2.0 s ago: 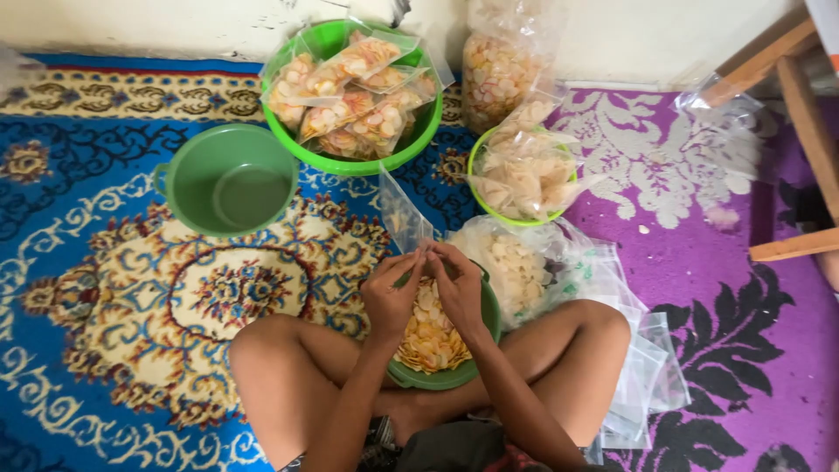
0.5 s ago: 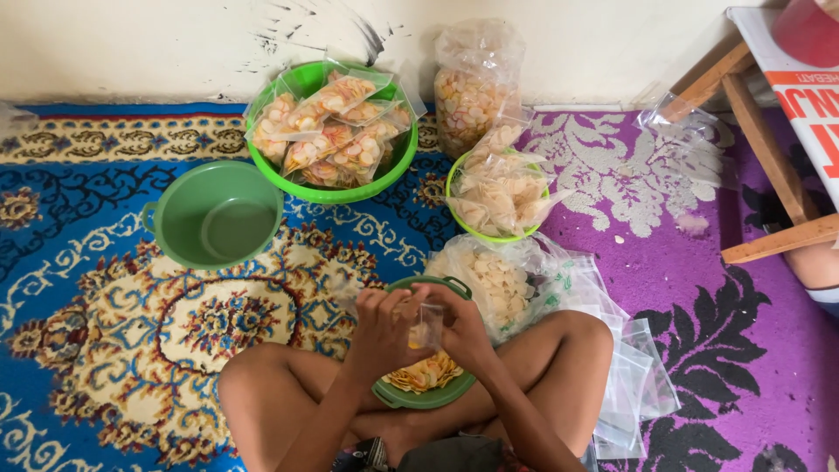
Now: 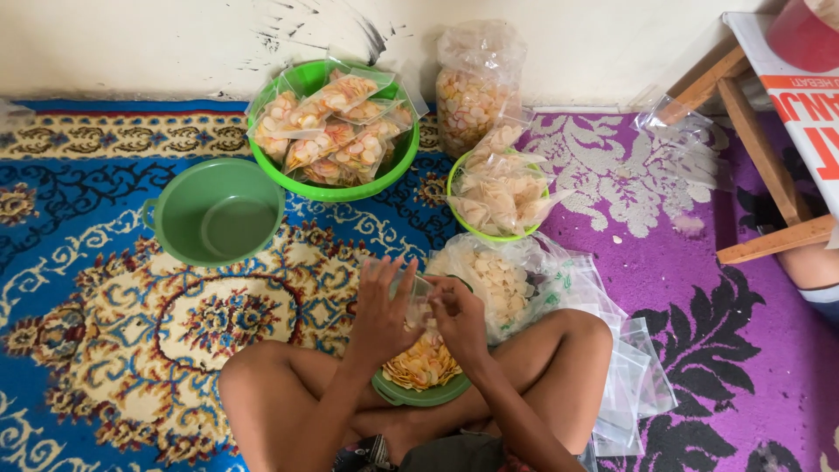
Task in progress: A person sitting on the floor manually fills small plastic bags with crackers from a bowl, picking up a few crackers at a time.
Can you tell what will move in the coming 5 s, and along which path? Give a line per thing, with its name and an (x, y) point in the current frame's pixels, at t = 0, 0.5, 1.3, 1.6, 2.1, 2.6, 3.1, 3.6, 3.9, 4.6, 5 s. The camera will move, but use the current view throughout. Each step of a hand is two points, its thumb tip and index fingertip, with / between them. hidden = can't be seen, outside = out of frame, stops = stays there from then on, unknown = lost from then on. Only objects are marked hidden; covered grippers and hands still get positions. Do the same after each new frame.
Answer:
small clear plastic zip bag: (412, 299) (356, 277) (301, 306) (331, 306) (367, 318) (374, 329) (373, 322) (360, 315) (350, 310) (362, 316) (369, 312)
dark green bowl of orange crackers: (422, 342) (422, 342) (422, 342) (422, 342) (422, 342) (422, 342) (418, 348) (411, 326) (409, 327) (416, 330) (416, 330)
left hand: (429, 307)/(418, 261) (411, 297)/(405, 268) (350, 317)/(346, 282) (361, 311)/(359, 278) (390, 326)/(379, 286) (399, 334)/(387, 296) (390, 323)/(374, 287) (382, 319)/(357, 281) (378, 318)/(356, 278) (388, 325)/(371, 282) (387, 327)/(372, 281)
right hand: (430, 295)/(436, 302) (408, 303)/(397, 296) (429, 341)/(427, 325) (418, 385)/(416, 359) (419, 356)/(421, 351) (402, 335)/(397, 319) (461, 323)/(469, 309) (469, 300)/(462, 302) (464, 306)/(462, 303) (420, 312)/(420, 299) (415, 321)/(416, 308)

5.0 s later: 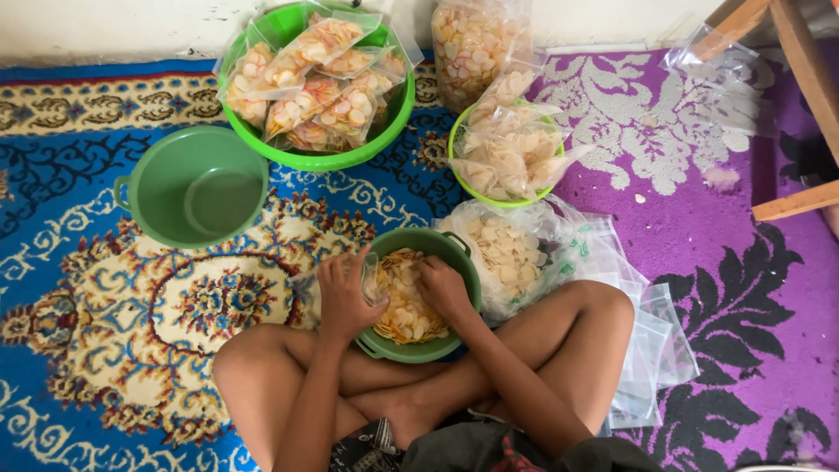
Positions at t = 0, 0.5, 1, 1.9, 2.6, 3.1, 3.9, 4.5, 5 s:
left hand: (388, 292)/(368, 245) (387, 290)/(366, 245) (393, 291)/(371, 246) (398, 295)/(386, 256) (401, 293)/(379, 249) stops
right hand: (417, 283)/(418, 271) (411, 277)/(413, 270) (420, 280)/(422, 273) (395, 281)/(395, 271) (424, 268)/(421, 256) (431, 284)/(429, 274) (427, 275)/(423, 257) (410, 314)/(417, 295) (414, 309)/(414, 300)

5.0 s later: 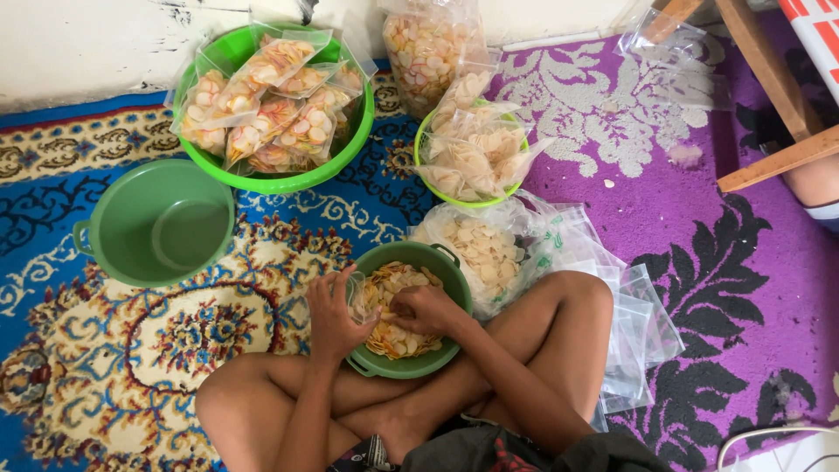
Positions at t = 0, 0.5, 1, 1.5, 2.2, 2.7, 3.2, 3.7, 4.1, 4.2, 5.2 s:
right hand: (397, 322)/(396, 313) (399, 314)/(400, 308) (405, 285)/(404, 280) (391, 289)/(391, 281) (384, 285)/(379, 275) (402, 298)/(404, 291) (397, 297)/(395, 287) (398, 300)/(396, 290) (395, 300)/(393, 292) (392, 297)/(391, 287) (401, 290)/(393, 282)

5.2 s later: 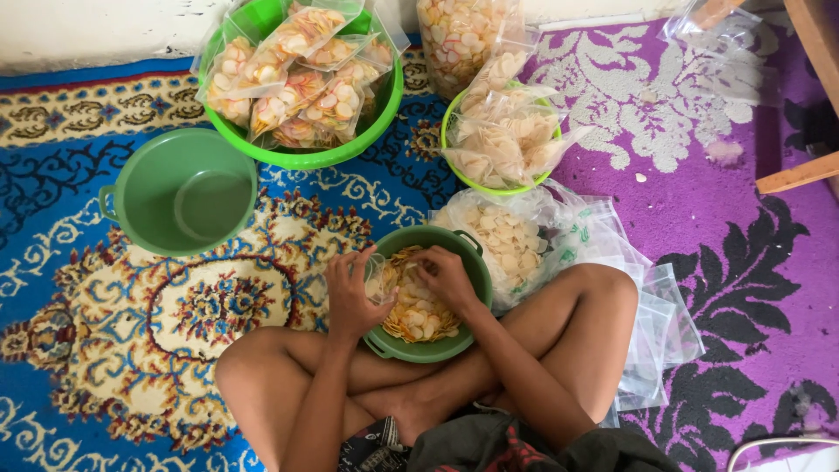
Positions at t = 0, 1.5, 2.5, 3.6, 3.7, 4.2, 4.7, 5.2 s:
small clear plastic zip bag: (374, 278) (332, 284) (333, 299) (313, 290) (314, 277) (355, 283) (361, 282) (373, 292)
dark green bowl of orange crackers: (422, 294) (422, 294) (426, 273) (418, 291) (415, 289) (426, 296) stops
left hand: (397, 286)/(374, 246) (365, 278)/(316, 257) (364, 291)/(310, 272) (346, 281)/(292, 265) (347, 272)/(294, 256) (379, 281)/(346, 246) (387, 284)/(352, 247) (402, 289)/(376, 255)
right hand: (419, 271)/(411, 263) (422, 314)/(427, 305) (452, 226)/(454, 218) (446, 238)/(447, 228) (448, 238)/(448, 227) (427, 267)/(429, 260) (419, 299)/(420, 294) (408, 281)/(402, 280)

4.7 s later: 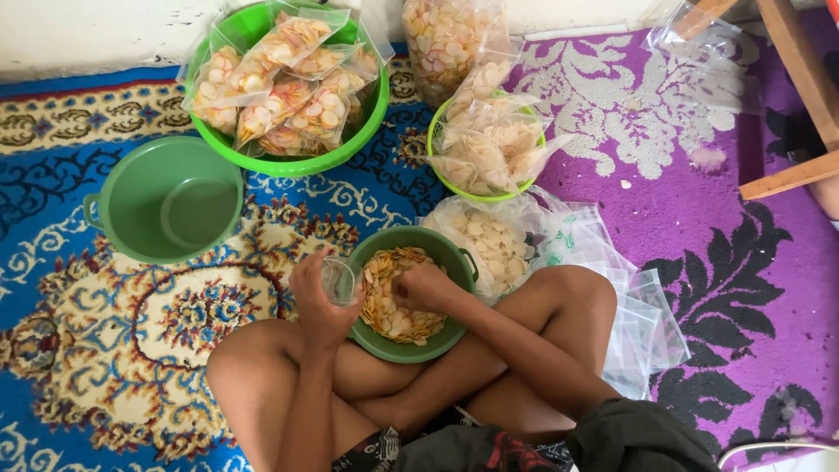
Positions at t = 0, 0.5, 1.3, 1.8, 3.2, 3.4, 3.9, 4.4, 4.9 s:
small clear plastic zip bag: (337, 282) (349, 292) (336, 288) (339, 286) (339, 296) (341, 295) (308, 301) (318, 301) (333, 297)
left hand: (364, 285)/(328, 248) (378, 289)/(351, 255) (362, 286)/(327, 255) (365, 286)/(333, 254) (384, 294)/(363, 255) (384, 289)/(358, 254) (347, 296)/(287, 275) (353, 296)/(300, 273) (367, 293)/(322, 265)
right hand: (399, 301)/(400, 295) (381, 281)/(375, 280) (422, 278)/(427, 271) (429, 299)/(423, 292) (379, 290)/(387, 284) (381, 284)/(377, 281) (409, 306)/(401, 291) (411, 301)/(410, 289) (399, 274)/(399, 261)

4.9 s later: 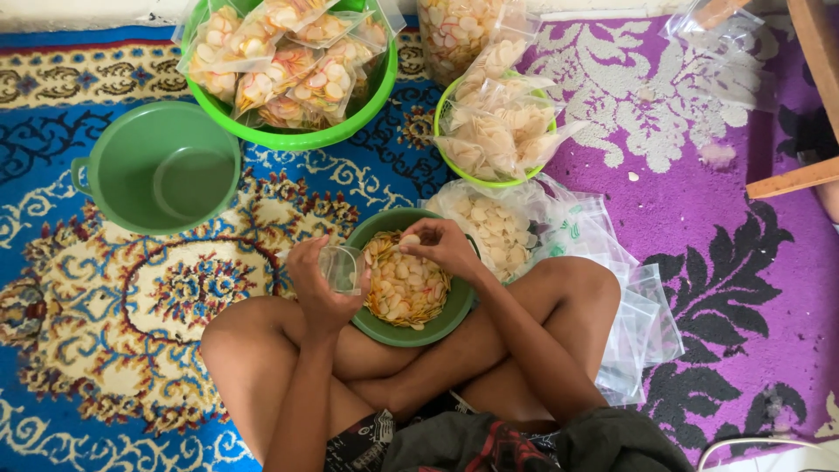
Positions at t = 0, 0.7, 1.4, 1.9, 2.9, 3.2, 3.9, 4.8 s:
small clear plastic zip bag: (337, 270) (352, 263) (353, 264) (357, 269) (348, 261) stops
left hand: (371, 268)/(326, 237) (384, 261)/(349, 228) (383, 263)/(353, 229) (389, 273)/(367, 232) (378, 263)/(343, 228) stops
right hand: (405, 250)/(405, 237) (403, 261)/(407, 242) (400, 250)/(402, 242) (380, 268)/(378, 259) (421, 273)/(420, 255) (421, 275)/(421, 267) (409, 277)/(410, 267) (411, 254)/(408, 252)

